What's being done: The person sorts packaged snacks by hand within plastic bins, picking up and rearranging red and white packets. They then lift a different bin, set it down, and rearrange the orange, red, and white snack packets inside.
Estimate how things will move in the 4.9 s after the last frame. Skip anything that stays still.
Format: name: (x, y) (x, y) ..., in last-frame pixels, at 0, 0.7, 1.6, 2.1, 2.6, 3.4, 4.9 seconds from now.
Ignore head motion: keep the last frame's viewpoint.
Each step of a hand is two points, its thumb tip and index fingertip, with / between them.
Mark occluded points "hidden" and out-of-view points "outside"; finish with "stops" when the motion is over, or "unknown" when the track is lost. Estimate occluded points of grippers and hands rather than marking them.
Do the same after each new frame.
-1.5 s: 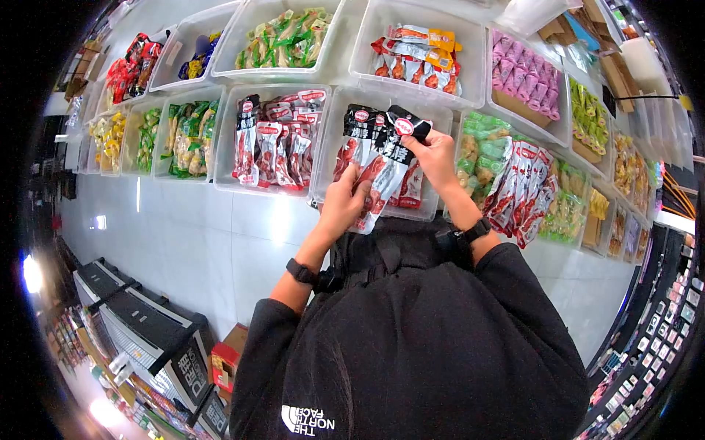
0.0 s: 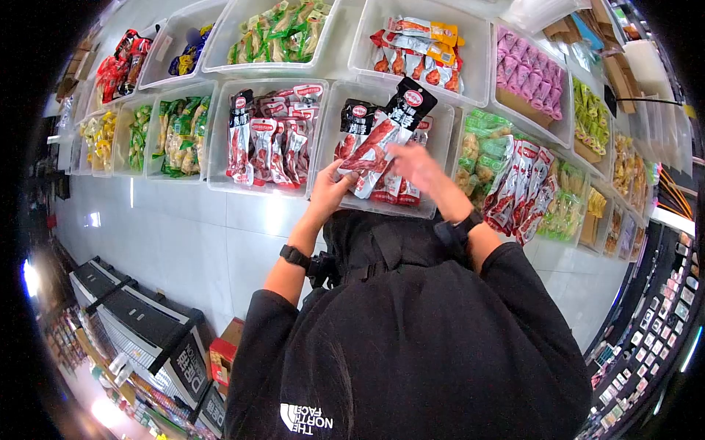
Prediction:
black-topped snack packet: (389, 136) (381, 146) (383, 151) (370, 140) (346, 144) (347, 135) (349, 136)
black-topped snack packet: (350, 134) (350, 134) (351, 136) (344, 126) (362, 144) (382, 147) (378, 150)
right hand: (385, 151)/(381, 144) (377, 168)/(378, 158) (379, 163)/(387, 158) (361, 155)/(367, 147) (360, 156)/(357, 151) (390, 147)/(392, 141) (390, 149)/(392, 141)

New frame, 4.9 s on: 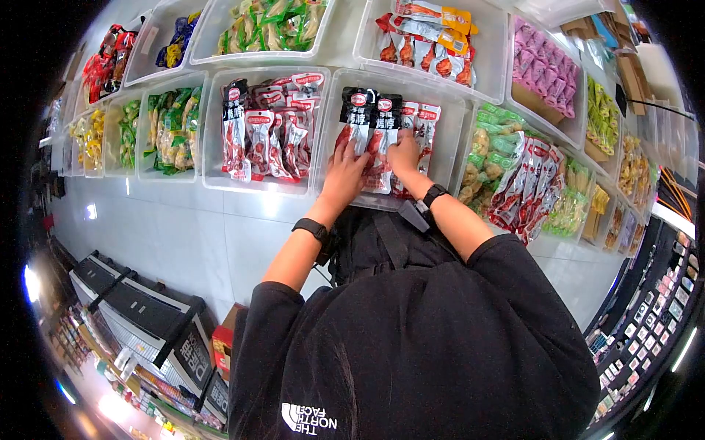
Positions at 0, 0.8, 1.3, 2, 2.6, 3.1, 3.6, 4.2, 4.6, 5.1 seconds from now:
black-topped snack packet: (235, 129) (235, 129) (235, 129) (235, 129) (235, 129) (233, 122) (229, 126) (367, 132) (353, 131) (354, 128)
left hand: (361, 173)/(367, 152) (357, 170)/(364, 154) (355, 169)/(360, 150) (342, 159)/(350, 147) (311, 165)/(316, 159) (253, 152)/(228, 147) (248, 155)/(219, 158) (364, 180)/(339, 148) (363, 195)/(365, 171) (362, 185)/(359, 168)
right hand: (396, 141)/(397, 132) (398, 142)/(403, 133) (390, 146)/(396, 137) (396, 145)/(401, 136) (396, 145)/(404, 139) (369, 143)/(371, 141) (364, 150)/(367, 147) (366, 147)/(371, 136) (358, 139)/(366, 130) (359, 135)/(369, 123)

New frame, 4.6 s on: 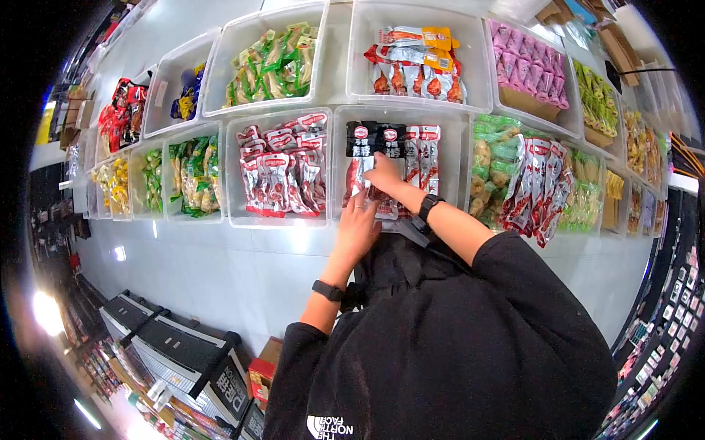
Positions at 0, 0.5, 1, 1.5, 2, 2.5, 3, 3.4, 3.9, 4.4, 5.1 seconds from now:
red and white snack packets: hidden hidden (524, 180) (524, 180) (520, 188) (513, 169) (403, 182) (405, 179) (409, 168) (407, 173) (410, 195)
left hand: (376, 221)/(375, 198) (375, 212)/(370, 196) (385, 203)/(382, 195) (471, 207)/(471, 204) (454, 206)/(453, 201) (451, 187)/(454, 178) (404, 164)/(411, 170) (408, 168)/(406, 175) (396, 123)/(396, 123) (401, 127)/(400, 135) (392, 126)/(398, 140)
right hand: (366, 169)/(372, 160) (367, 165)/(374, 153) (411, 163)/(414, 157) (511, 188)/(517, 192) (524, 192)/(525, 193) (510, 176)/(511, 179) (418, 169)/(426, 158) (407, 134)/(406, 131) (421, 121)/(419, 121) (417, 139)/(415, 142) (428, 136)/(427, 160)

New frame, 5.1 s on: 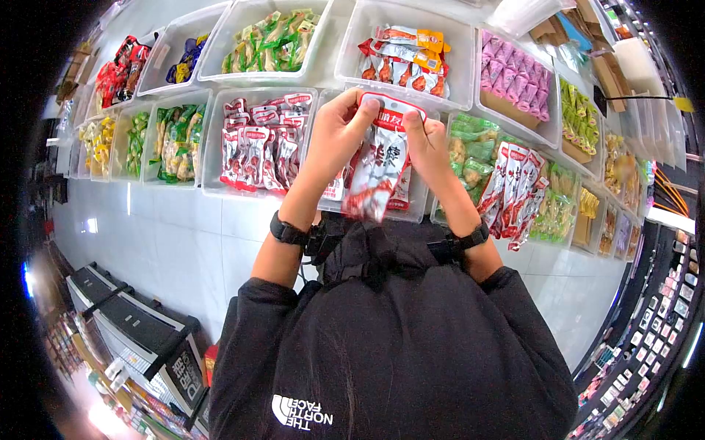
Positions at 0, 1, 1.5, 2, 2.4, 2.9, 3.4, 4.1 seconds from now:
red and white snack packets: (381, 156) (412, 142) (390, 147) (381, 157) (383, 162) (383, 167) (386, 166) (378, 165)
left hand: (374, 92)/(377, 109) (386, 145)/(381, 151) (365, 137)/(367, 150) (360, 155)/(355, 162) (362, 164)/(356, 172) (362, 168)/(359, 175) (356, 184)/(356, 185) (364, 160)/(361, 154)
right hand: (406, 106)/(402, 133) (456, 98)/(429, 95) (405, 134)/(395, 149) (410, 113)/(392, 110) (396, 120)/(385, 112) (408, 116)/(389, 114) (411, 119)/(399, 120) (382, 128)/(383, 122)

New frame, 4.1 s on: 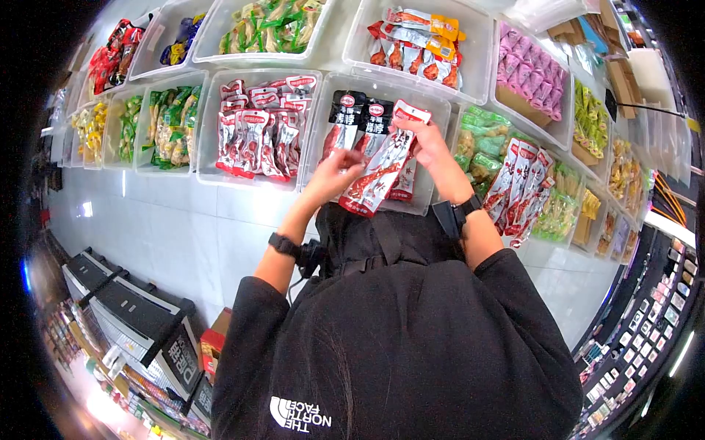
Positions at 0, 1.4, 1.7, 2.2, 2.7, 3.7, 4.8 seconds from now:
red and white snack packets: (387, 157) (382, 160) (379, 163) (383, 164) (385, 163) (371, 151) (375, 141)
left hand: (372, 152)/(369, 145) (382, 108)/(385, 113) (372, 113)/(383, 118) (378, 107)/(387, 108) (385, 124)/(384, 130) (361, 163)/(351, 142) (357, 173)/(374, 150)
right hand: (393, 119)/(394, 112) (401, 135)/(395, 141) (400, 137)/(390, 137) (400, 137)/(391, 137) (408, 133)/(401, 137) (388, 122)/(390, 129) (394, 124)/(402, 119)

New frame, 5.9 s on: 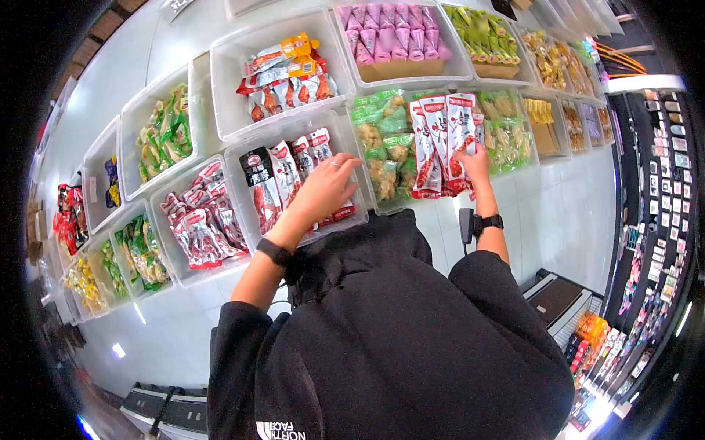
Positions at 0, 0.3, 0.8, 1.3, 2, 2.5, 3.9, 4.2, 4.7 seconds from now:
red and white snack packet: (460, 142) (444, 142) (319, 176) (320, 175) (317, 177) stops
left hand: (359, 182)/(365, 160) (377, 186)/(378, 167) (312, 196)/(302, 186) (293, 204)/(292, 181) (298, 208)/(293, 180) (297, 204)/(291, 181) (299, 203)/(294, 180) (301, 201)/(292, 182) (302, 186)/(288, 174)
right hand: (456, 153)/(471, 144) (435, 159)/(438, 149) (320, 182)/(319, 178) (320, 182)/(322, 172) (319, 187)/(321, 171) (327, 178)/(328, 171) (323, 181)/(321, 177) stops

